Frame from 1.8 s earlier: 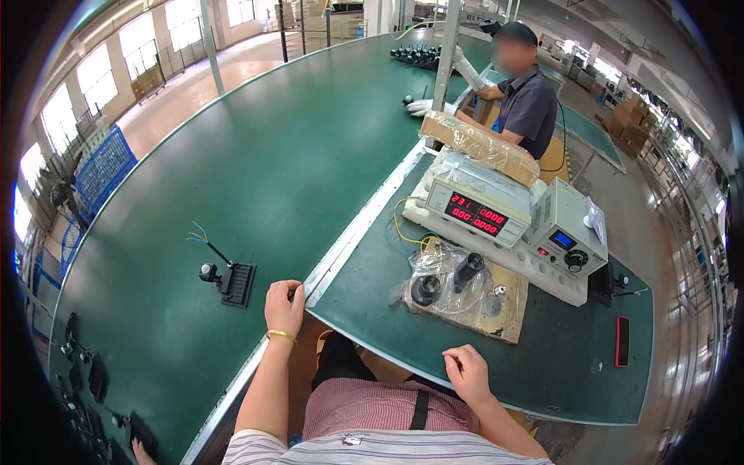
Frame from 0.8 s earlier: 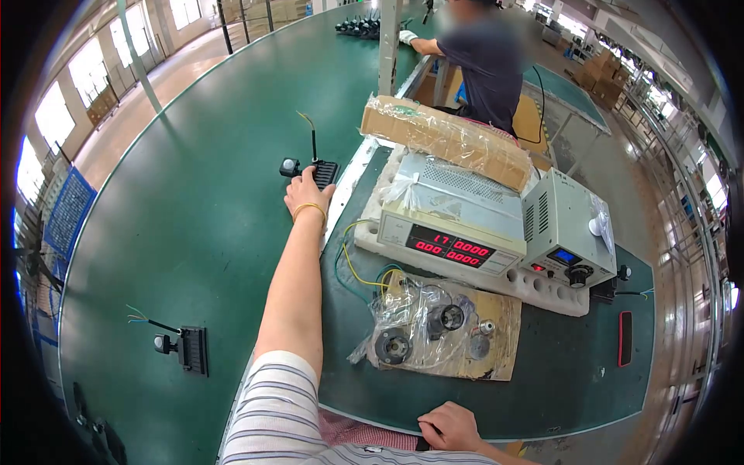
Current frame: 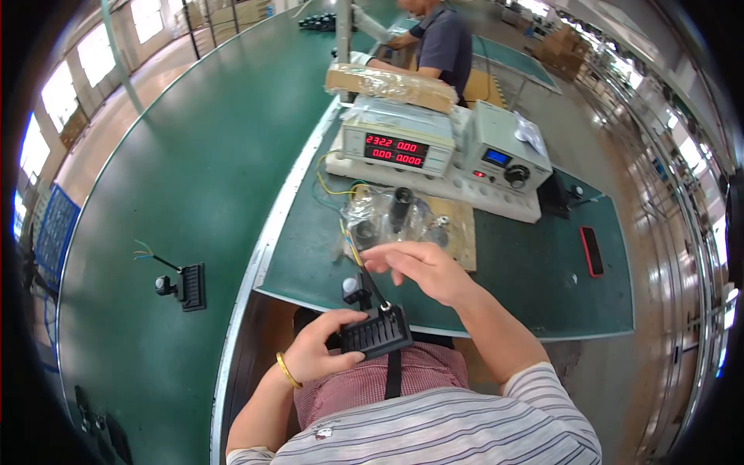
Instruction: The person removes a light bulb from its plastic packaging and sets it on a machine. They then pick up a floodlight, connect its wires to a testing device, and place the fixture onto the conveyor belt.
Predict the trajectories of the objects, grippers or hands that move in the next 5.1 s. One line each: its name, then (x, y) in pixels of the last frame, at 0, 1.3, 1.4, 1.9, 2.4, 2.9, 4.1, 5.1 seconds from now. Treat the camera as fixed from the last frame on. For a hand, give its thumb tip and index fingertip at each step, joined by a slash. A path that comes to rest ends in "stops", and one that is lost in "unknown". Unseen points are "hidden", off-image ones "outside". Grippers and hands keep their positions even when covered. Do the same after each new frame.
black floodlight with motion sensor: (375, 332) (450, 306) (449, 306) (450, 305) (450, 299) (449, 297) (391, 313) (201, 297)
left hand: (358, 359)/(360, 317) (438, 327)/(438, 295) (438, 328)/(439, 297) (441, 327)/(441, 295) (446, 322)/(445, 295) (445, 318)/(443, 292) (385, 338)/(379, 309) (203, 313)/(190, 298)
right hand: (390, 257)/(372, 256) (459, 238)/(463, 235) (459, 236)/(463, 234) (459, 232)/(463, 232) (453, 229)/(461, 233) (452, 228)/(461, 231) (470, 220)/(468, 224) (439, 300)/(441, 300)

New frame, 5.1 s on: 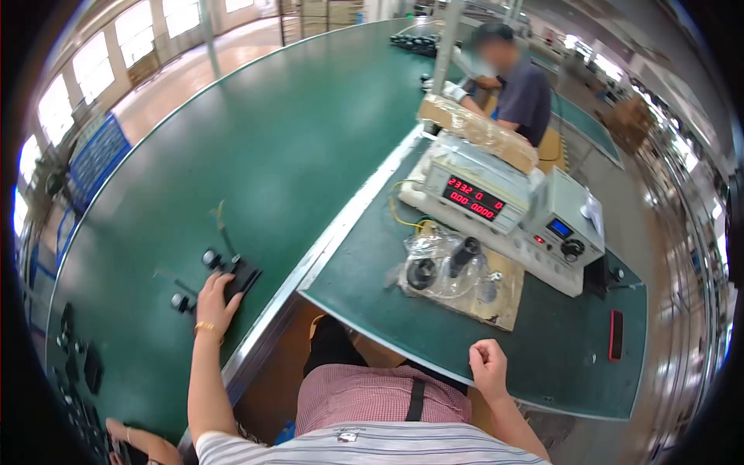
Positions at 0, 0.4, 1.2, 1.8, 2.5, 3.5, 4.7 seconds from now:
black floodlight with motion sensor: (238, 279) (229, 292) stops
black floodlight with motion sensor: hidden hidden (364, 156) (344, 179) (279, 252) (303, 279) (495, 357)
left hand: (238, 296)/(229, 278) (233, 302)/(229, 297) (342, 195)/(332, 176) (348, 196)/(339, 177) (295, 264)/(281, 245) (312, 296)/(304, 273) (487, 373)/(493, 351)
right hand: (473, 351)/(474, 351) (472, 350)/(473, 351) (460, 355)/(462, 354) (462, 365)/(462, 363) (455, 364)/(458, 363) (453, 354)/(453, 354) (502, 292)/(505, 297)

